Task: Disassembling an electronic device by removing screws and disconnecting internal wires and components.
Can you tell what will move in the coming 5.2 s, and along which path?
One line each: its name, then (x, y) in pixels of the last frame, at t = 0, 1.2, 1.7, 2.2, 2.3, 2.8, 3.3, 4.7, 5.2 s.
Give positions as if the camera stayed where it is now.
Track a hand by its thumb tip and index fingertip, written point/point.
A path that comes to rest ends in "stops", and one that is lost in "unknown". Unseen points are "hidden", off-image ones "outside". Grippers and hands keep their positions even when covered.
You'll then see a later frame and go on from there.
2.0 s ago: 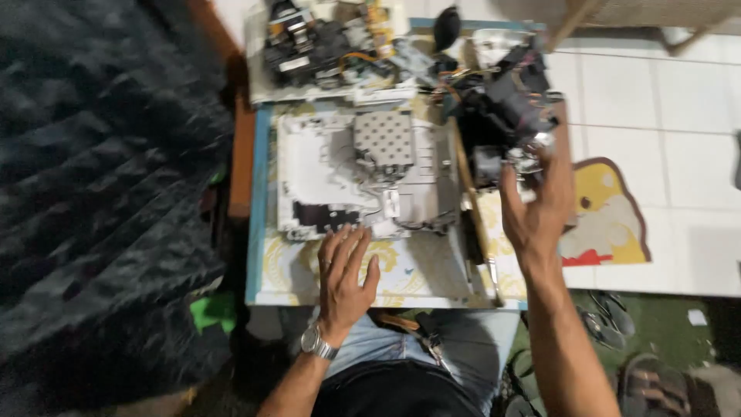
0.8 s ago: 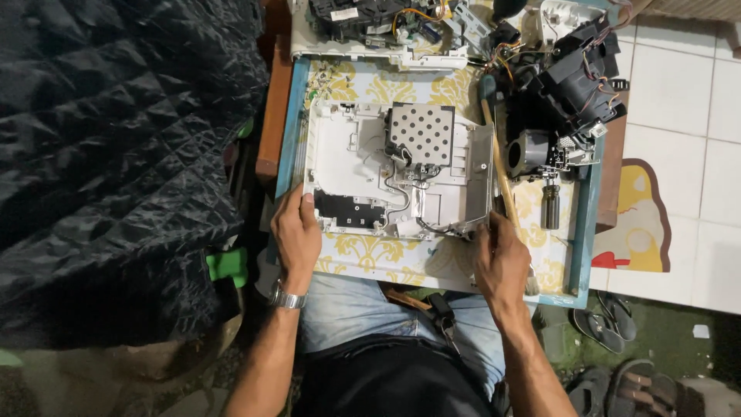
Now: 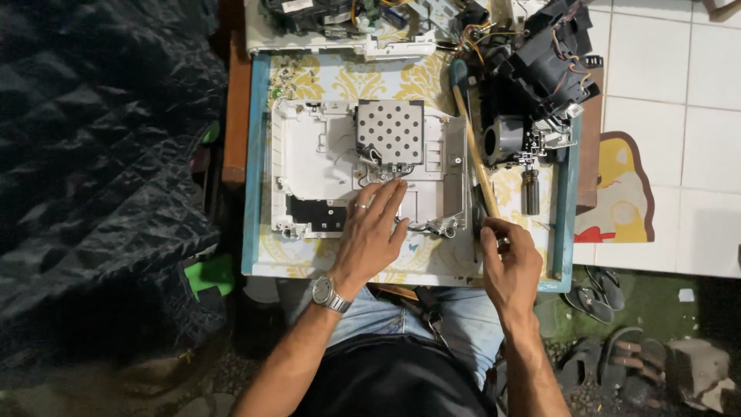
long wooden-handled brush: (480, 180) (610, 152) (575, 166) (562, 181) (559, 180) (562, 202) stops
black-handled screwdriver: (477, 203) (477, 203) (477, 203) (477, 203) (477, 203) (479, 192) (492, 191) (410, 147) (419, 144)
left hand: (405, 218)/(405, 185) (411, 223)/(403, 194) (409, 222)/(401, 193) (408, 222)/(400, 193) (407, 221)/(400, 193) (406, 219)/(402, 194) (405, 221)/(401, 197) (395, 164)/(399, 153) (393, 170)/(397, 159)
right hand: (487, 228)/(489, 219) (562, 230)/(570, 220) (534, 213)/(551, 208) (524, 219)/(556, 208) (525, 221)/(558, 210) (487, 217)/(495, 206) (481, 220)/(499, 214) (422, 118)/(440, 75) (389, 142)/(439, 116)

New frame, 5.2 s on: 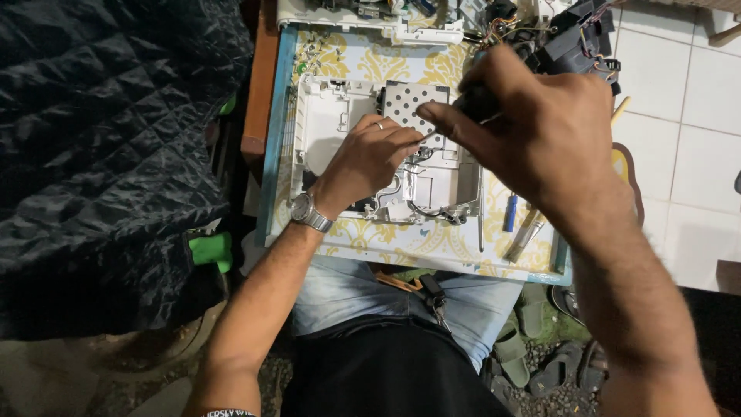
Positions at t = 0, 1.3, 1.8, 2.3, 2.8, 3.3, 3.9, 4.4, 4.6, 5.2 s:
black-handled screwdriver: (465, 110) (437, 113) (453, 104) (446, 111) (440, 126) (475, 128) (543, 132) (615, 230) (612, 237) (616, 224)
left hand: (415, 150)/(420, 139) (410, 137)/(401, 144) (420, 145)/(416, 150) (415, 146)/(409, 151) (416, 147)/(403, 149) (390, 167)/(390, 160) (393, 170)/(390, 164) (322, 56)/(304, 52) (320, 54)/(310, 52) (364, 149)/(360, 158)
right hand: (427, 112)/(480, 89) (417, 143)/(418, 123) (416, 130)/(416, 112) (411, 146)/(418, 123) (415, 146)/(422, 129) (446, 144)/(439, 111) (471, 151)/(478, 118) (555, 232)/(566, 216) (556, 236)/(563, 223) (549, 221)/(564, 206)

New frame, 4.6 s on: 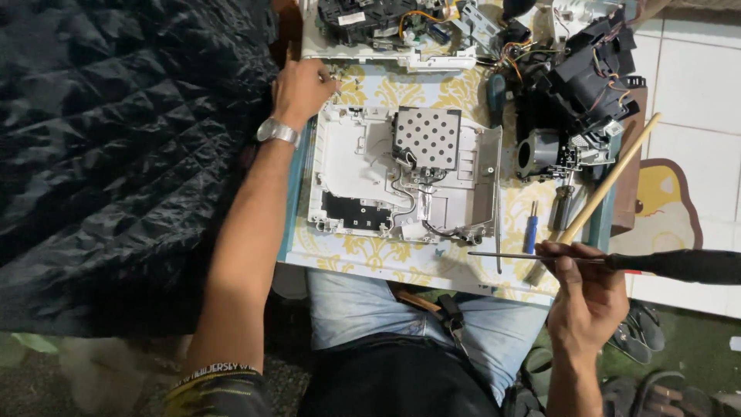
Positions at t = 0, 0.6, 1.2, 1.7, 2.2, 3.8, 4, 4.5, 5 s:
black-handled screwdriver: (625, 263) (631, 248) (575, 209) (523, 221) (527, 217) (491, 214) (491, 214) (491, 214) hidden
large teal-handled screwdriver: (496, 107) (496, 107) (496, 107) (496, 107) (496, 107) (646, 247) (665, 179) (608, 78) (554, 96)
left hand: (339, 84)/(330, 83) (375, 172)/(371, 181) (408, 214)/(408, 216) (392, 218)/(407, 215) (378, 223)/(401, 213) (386, 217)/(401, 211) (391, 216)/(404, 207) (440, 171)/(459, 157) (435, 171)/(448, 161)
right hand: (568, 260)/(577, 247) (560, 244)/(576, 229) (564, 241)/(572, 230) (526, 254)/(529, 245) (536, 243)/(542, 233) (730, 243)/outside (739, 205)/(719, 160) (542, 86)/(567, 46) (540, 107)/(525, 66)

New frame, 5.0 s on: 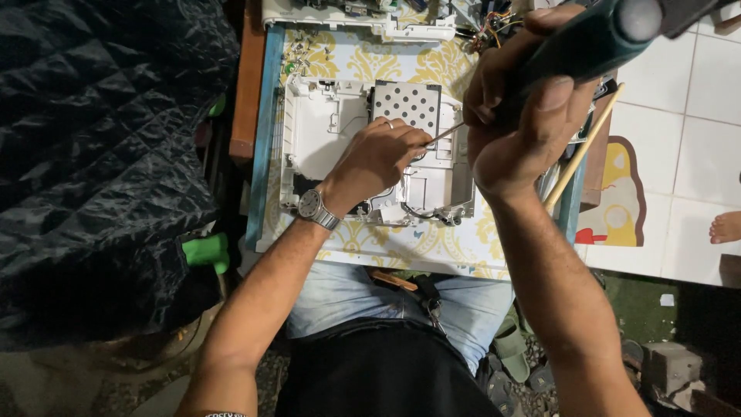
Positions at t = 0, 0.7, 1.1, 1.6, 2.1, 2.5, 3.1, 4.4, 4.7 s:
large teal-handled screwdriver: (544, 72) (508, 86) (489, 96) (460, 94) (441, 86) (470, 103) (546, 118) (574, 152) (585, 157)
left hand: (414, 151)/(428, 140) (420, 148)/(431, 139) (426, 146)/(430, 145) (428, 144)/(419, 144) (429, 148)/(412, 158) (430, 152)/(433, 157) (400, 157)/(417, 146) (415, 163)/(405, 166) (414, 162)/(406, 166)
right hand: (555, 84)/(533, 36) (553, 109)/(453, 116) (512, 115)/(457, 75) (469, 107)/(426, 110) (429, 114)/(410, 110) (429, 140)/(422, 122) (477, 146)/(478, 98) (488, 160)/(492, 123) (500, 161)/(507, 123)

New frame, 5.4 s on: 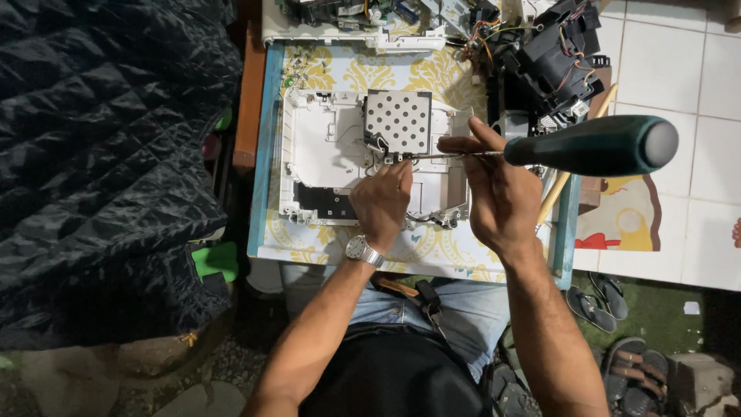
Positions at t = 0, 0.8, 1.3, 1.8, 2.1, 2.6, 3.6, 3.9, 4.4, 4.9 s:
large teal-handled screwdriver: (550, 149) (541, 128) (507, 103) (509, 100) (519, 109) (584, 123) (626, 142) (587, 133) (570, 125) (558, 119)
right hand: (472, 158)/(474, 121) (467, 151)/(462, 112) (434, 137)/(435, 112) (442, 137)/(435, 105) (445, 141)/(447, 104) (494, 152)/(505, 104) (522, 162)/(545, 116) (503, 154)/(521, 109) (490, 148)/(504, 105) (485, 148)/(500, 106)

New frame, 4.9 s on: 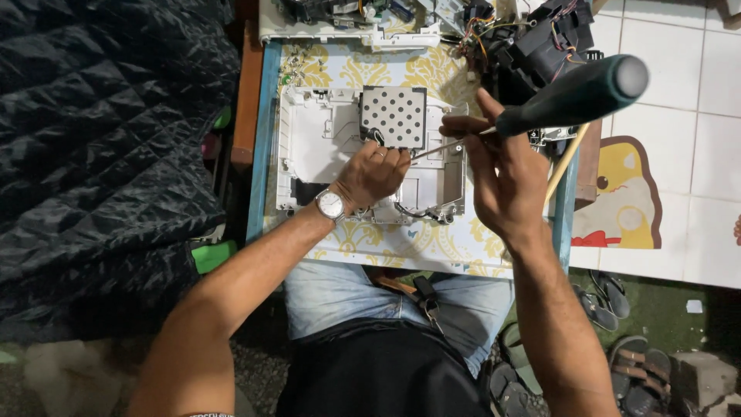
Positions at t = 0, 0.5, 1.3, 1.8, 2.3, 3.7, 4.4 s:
large teal-handled screwdriver: (541, 110) (538, 107) (535, 101) (535, 105) (543, 102) (531, 95) (509, 88)
left hand: (406, 159)/(404, 156) (377, 155)/(377, 157) (290, 105)/(291, 106) (285, 108)/(286, 107) (299, 75)/(300, 73) (423, 150)/(430, 140) (423, 147)/(432, 147)
right hand: (472, 141)/(484, 98) (468, 136)/(481, 93) (465, 134)/(473, 89) (464, 135)/(473, 88) (470, 132)/(480, 84) (463, 129)/(473, 82) (447, 125)/(456, 82)

